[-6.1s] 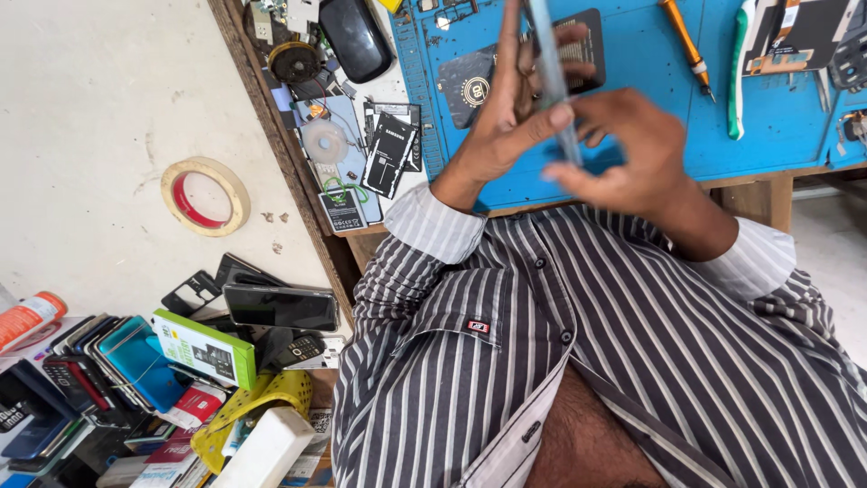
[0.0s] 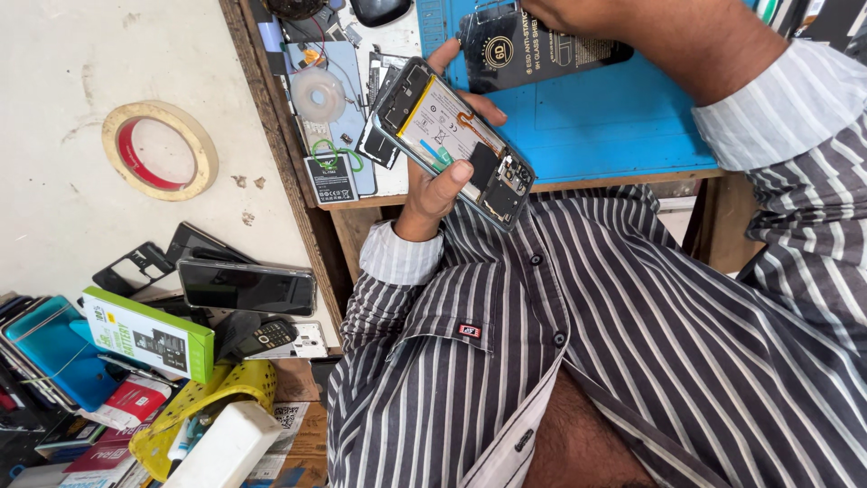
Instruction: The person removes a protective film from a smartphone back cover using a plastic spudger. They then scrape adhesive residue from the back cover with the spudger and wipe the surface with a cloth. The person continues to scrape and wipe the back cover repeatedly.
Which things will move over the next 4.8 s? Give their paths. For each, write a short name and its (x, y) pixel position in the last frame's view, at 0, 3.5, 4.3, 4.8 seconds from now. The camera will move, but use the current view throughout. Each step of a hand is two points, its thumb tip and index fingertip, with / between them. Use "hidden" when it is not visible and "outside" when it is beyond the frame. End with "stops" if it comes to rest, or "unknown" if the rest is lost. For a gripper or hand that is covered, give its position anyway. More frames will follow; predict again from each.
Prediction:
opened smartphone with exposed battery: (454, 142) (573, 83) (538, 58) (549, 48)
phone display panel with orange flex cable: (829, 20) hidden hidden (805, 60)
left hand: (472, 162)/(447, 49) (618, 126)/outside (586, 107)/outside (533, 107)/outside

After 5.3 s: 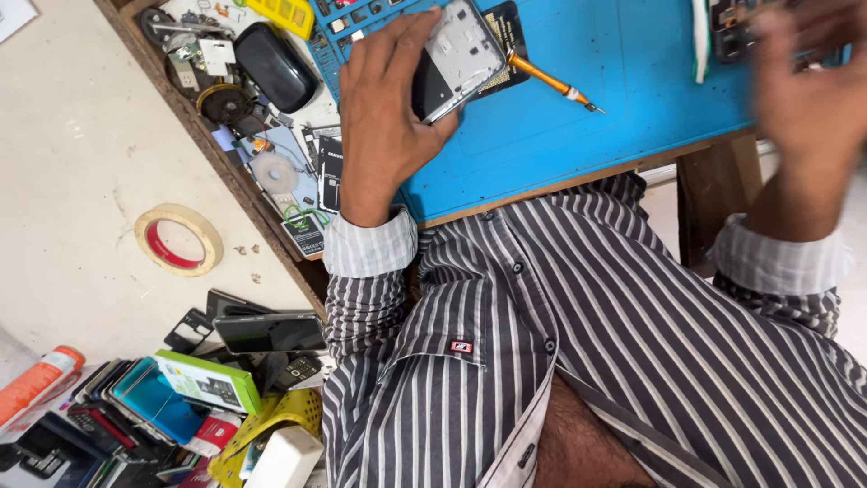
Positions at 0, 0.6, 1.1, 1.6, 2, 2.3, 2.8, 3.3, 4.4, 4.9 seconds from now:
opened smartphone with exposed battery: (444, 65) (305, 109) (307, 123) (360, 103) outside outside outside outside stops
black screen protector sheet with gold print: (504, 43) (504, 43) (463, 53) (448, 36) (459, 26) stops
orange precision screwdriver: (553, 81) (672, 11) outside stops
phone display panel with orange flex cable: (738, 16) (738, 16) (738, 16) (738, 16) outside outside outside outside outside hidden
left hand: (453, 109)/(431, 10) (267, 119)/(294, 49) (245, 148)/(298, 71) (364, 104)/(343, 59) (419, 26)/outside (402, 0)/outside (402, 23)/outside (450, 41)/outside outside unknown
right hand: (699, 70)/(734, 38) (615, 72)/(625, 40) (470, 92)/(452, 48) (482, 73)/(465, 42) outside outside outside outside outside outside

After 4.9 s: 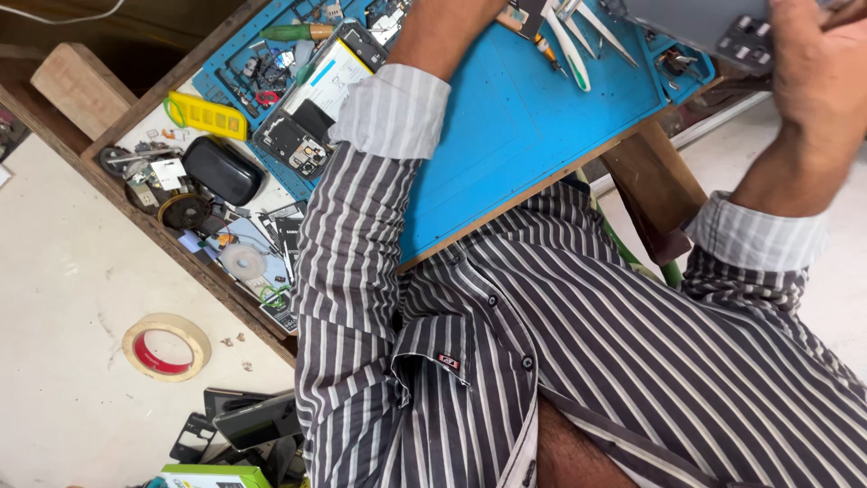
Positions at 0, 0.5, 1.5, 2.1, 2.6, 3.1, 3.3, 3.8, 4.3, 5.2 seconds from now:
dark gray smartphone back cover: (698, 20) (635, 61) (406, 158) (438, 202) (431, 200) (459, 144) (461, 131) (463, 126) (465, 127) (467, 132)
silver tweezers with flat scraping end: hidden hidden hidden (477, 157) (541, 134) (551, 142) (559, 139) (540, 134) (533, 130) (545, 122)
right hand: (789, 12)/(799, 29) (722, 47)/(761, 1) (632, 88)/(644, 83) (492, 133)/(491, 126) (492, 131)/(487, 130) (527, 130)/(525, 118) (536, 125)/(529, 112) (516, 126)/(517, 119) (512, 119)/(511, 115) (517, 118)/(519, 106)

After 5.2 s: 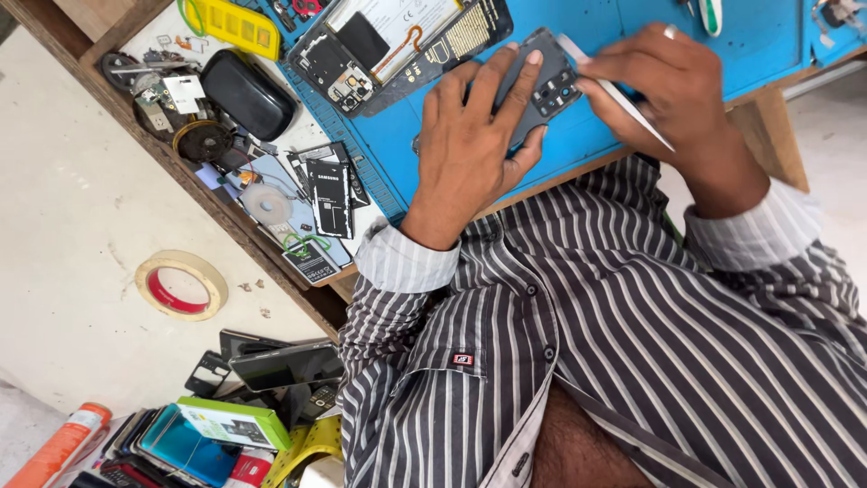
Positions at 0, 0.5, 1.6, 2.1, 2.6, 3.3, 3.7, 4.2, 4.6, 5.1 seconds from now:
dark gray smartphone back cover: (522, 95) (525, 92) (523, 92) (527, 87) (528, 88) (522, 86) (524, 82) (514, 71) (479, 78) (478, 84)
silver tweezers with flat scraping end: (616, 94) (638, 120) (610, 129) (621, 126) (630, 119) (615, 117) (632, 112) (646, 79) (642, 55) (602, 60)
left hand: (539, 130)/(535, 55) (545, 123)/(534, 46) (557, 113)/(514, 45) (557, 111)/(513, 39) (558, 112)/(516, 43) (556, 113)/(518, 42) (559, 113)/(518, 37) (548, 103)/(511, 13) (505, 129)/(527, 72) (499, 136)/(503, 76)
right hand: (581, 82)/(589, 68) (603, 116)/(615, 104) (594, 108)/(598, 106) (597, 104)/(605, 101) (610, 95)/(613, 94) (594, 99)/(602, 95) (606, 102)/(618, 96) (609, 57)/(617, 49) (606, 55)/(603, 21) (571, 67)/(558, 40)

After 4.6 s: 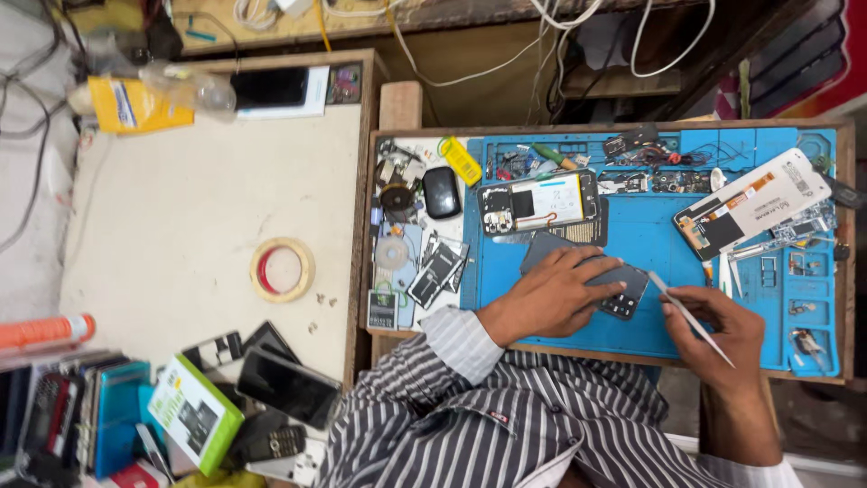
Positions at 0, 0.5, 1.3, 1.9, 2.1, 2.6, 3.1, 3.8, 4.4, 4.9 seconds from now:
dark gray smartphone back cover: (589, 274) (587, 276) (595, 295) (592, 295) (590, 297) (586, 286) (590, 287) (595, 285) (603, 290) (609, 286)
silver tweezers with flat scraping end: (691, 319) (668, 304) (679, 293) (661, 286) (667, 287) (668, 277) (668, 276) (681, 277) (671, 284) (688, 286)
left hand: (588, 312)/(621, 286) (583, 313)/(606, 280) (589, 320)/(606, 274) (587, 321)/(601, 274) (587, 324)/(602, 274) (576, 316)/(582, 273) (582, 316)/(583, 274) (588, 317)/(588, 277) (591, 320)/(594, 280) (598, 317)/(599, 273)
right hand: (668, 307)/(673, 289) (648, 298)/(647, 280) (645, 286)/(642, 271) (629, 282)/(627, 269) (636, 283)/(634, 269) (644, 273)/(642, 263) (637, 276)/(636, 264) (653, 275)/(652, 265) (644, 283)/(642, 272) (663, 286)/(658, 271)

